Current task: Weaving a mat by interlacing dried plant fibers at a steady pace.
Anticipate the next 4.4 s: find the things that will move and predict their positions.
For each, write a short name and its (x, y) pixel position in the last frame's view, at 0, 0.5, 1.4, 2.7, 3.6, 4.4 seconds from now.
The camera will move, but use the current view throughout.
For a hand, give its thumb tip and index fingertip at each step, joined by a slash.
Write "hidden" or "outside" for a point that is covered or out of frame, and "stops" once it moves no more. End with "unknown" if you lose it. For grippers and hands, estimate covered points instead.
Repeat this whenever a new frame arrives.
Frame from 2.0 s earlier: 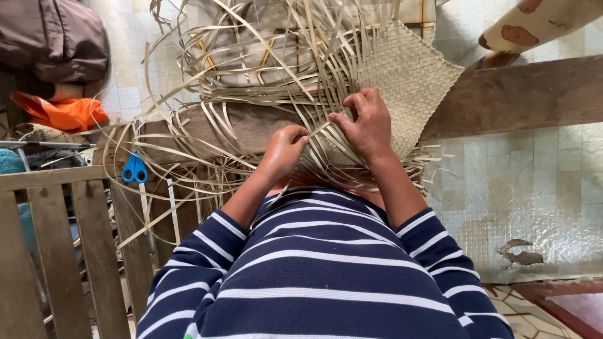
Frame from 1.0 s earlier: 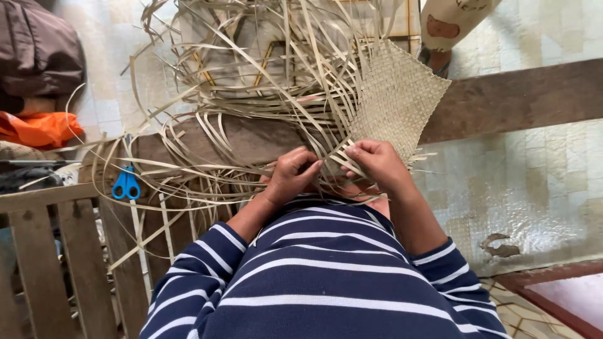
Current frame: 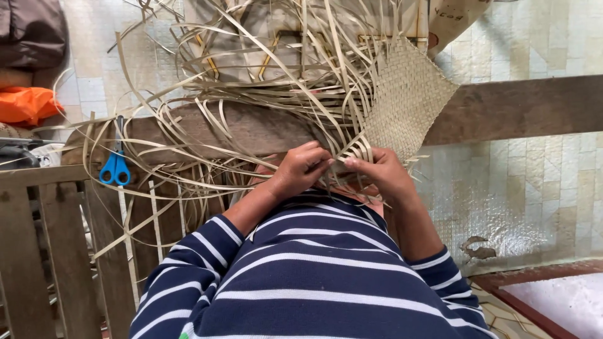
left hand: (332, 161)/(328, 162) (325, 154)/(325, 151) (327, 150)/(326, 153) (330, 152)/(333, 151) (334, 152)/(334, 148) (337, 155)/(338, 149)
right hand: (344, 167)/(349, 170) (325, 140)/(331, 141) (336, 176)/(343, 171) (338, 162)/(340, 159) (342, 162)/(354, 161) (344, 151)/(345, 152)

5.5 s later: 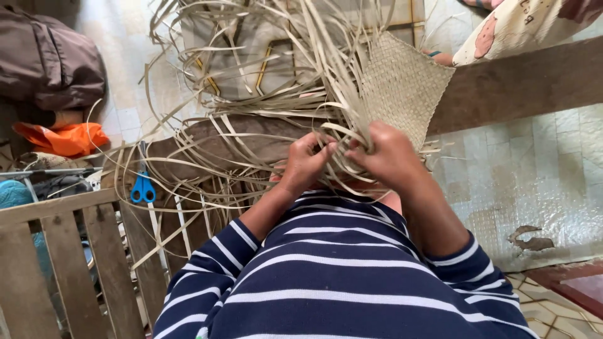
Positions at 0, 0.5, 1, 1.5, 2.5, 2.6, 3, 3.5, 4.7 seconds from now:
left hand: (335, 146)/(335, 143) (346, 150)/(337, 148) (334, 145)/(335, 140) (343, 146)/(338, 143) (346, 147)/(340, 144) (345, 142)/(341, 138) (343, 138)/(341, 133) (348, 143)/(345, 141) (346, 128)/(342, 126)
right hand: (344, 157)/(358, 149) (336, 152)/(338, 136) (345, 155)/(352, 146) (349, 160)/(363, 151) (339, 127)/(353, 126) (346, 135)/(358, 134) (356, 153)/(366, 142) (347, 132)/(353, 128) (366, 161)/(367, 134)

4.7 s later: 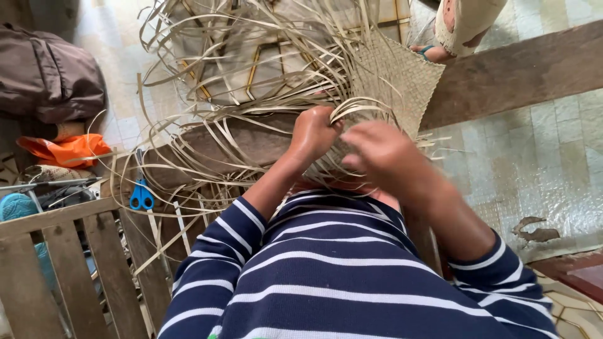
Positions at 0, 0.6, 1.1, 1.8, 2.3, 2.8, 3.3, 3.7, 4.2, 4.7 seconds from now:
partly woven straw mat with loose fiber strips: (381, 94) (377, 94) (381, 94) (374, 97) (377, 94) (368, 96) (366, 98) (367, 101) stops
left hand: (338, 125)/(334, 122) outside (285, 144)/(290, 136) (298, 160)/(298, 157) (234, 200)/(235, 203) (323, 169)/(338, 166) (302, 99)/(301, 78) (166, 35)/(159, 13) (323, 111)/(328, 111) (0, 104)/(0, 110)
right hand: (356, 155)/(355, 128) (421, 214)/(426, 211) (379, 152)/(378, 139) (330, 142)/(330, 122) (333, 137)/(334, 120) (332, 116)/(332, 116) (333, 124)/(333, 119) (333, 121)/(333, 124) (337, 125)/(334, 123) (325, 124)/(326, 126)

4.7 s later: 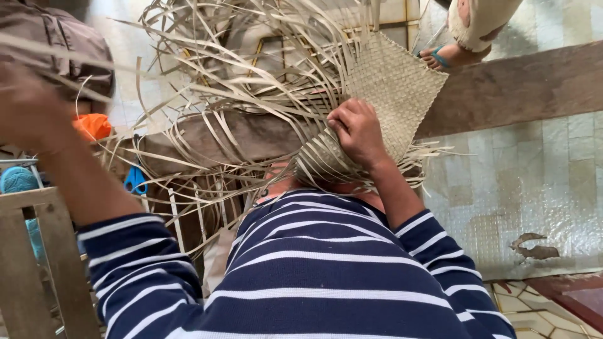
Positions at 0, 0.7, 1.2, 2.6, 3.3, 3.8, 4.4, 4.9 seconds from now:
partly woven straw mat with loose fiber strips: (379, 102) (371, 105) (376, 105) (444, 122) (424, 120) (420, 115) (412, 127) (405, 135)
left hand: (11, 78)/(10, 84) (301, 115)/(301, 119) (75, 163)/(78, 135) unknown
right hand: (330, 122)/(331, 124) (324, 127)/(324, 127) (347, 127)/(334, 117) (454, 164)/(461, 163) (365, 140)/(387, 111) (356, 144)/(379, 110) (404, 179)/(416, 178) (377, 177)/(382, 175)

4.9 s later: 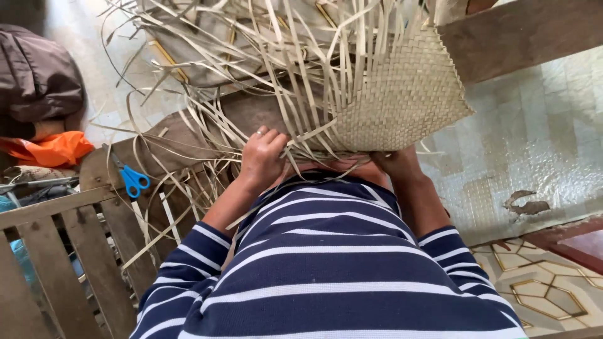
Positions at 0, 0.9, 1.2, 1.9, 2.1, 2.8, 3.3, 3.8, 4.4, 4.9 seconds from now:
partly woven straw mat with loose fiber strips: (386, 100) (388, 85) (387, 79) (381, 81) (380, 83) (381, 84) (387, 88) (386, 83) (388, 80) (389, 77)
left hand: (285, 153)/(287, 142) (301, 152)/(299, 121) (318, 115)/(308, 98) (282, 110)/(272, 110) (264, 117)/(257, 117) (297, 104)/(289, 104) (298, 114)/(289, 116) (285, 120)/(281, 117) (300, 110)/(301, 110) (304, 110)/(303, 107)
right hand: (363, 148)/(368, 145) (407, 134)/(411, 134) (363, 109)/(370, 101) (331, 106)/(340, 86) (331, 108)/(339, 88) (325, 105)/(333, 87) (343, 93)/(349, 96) (331, 88)/(352, 96) (322, 87)/(356, 93) (335, 81)/(358, 94)

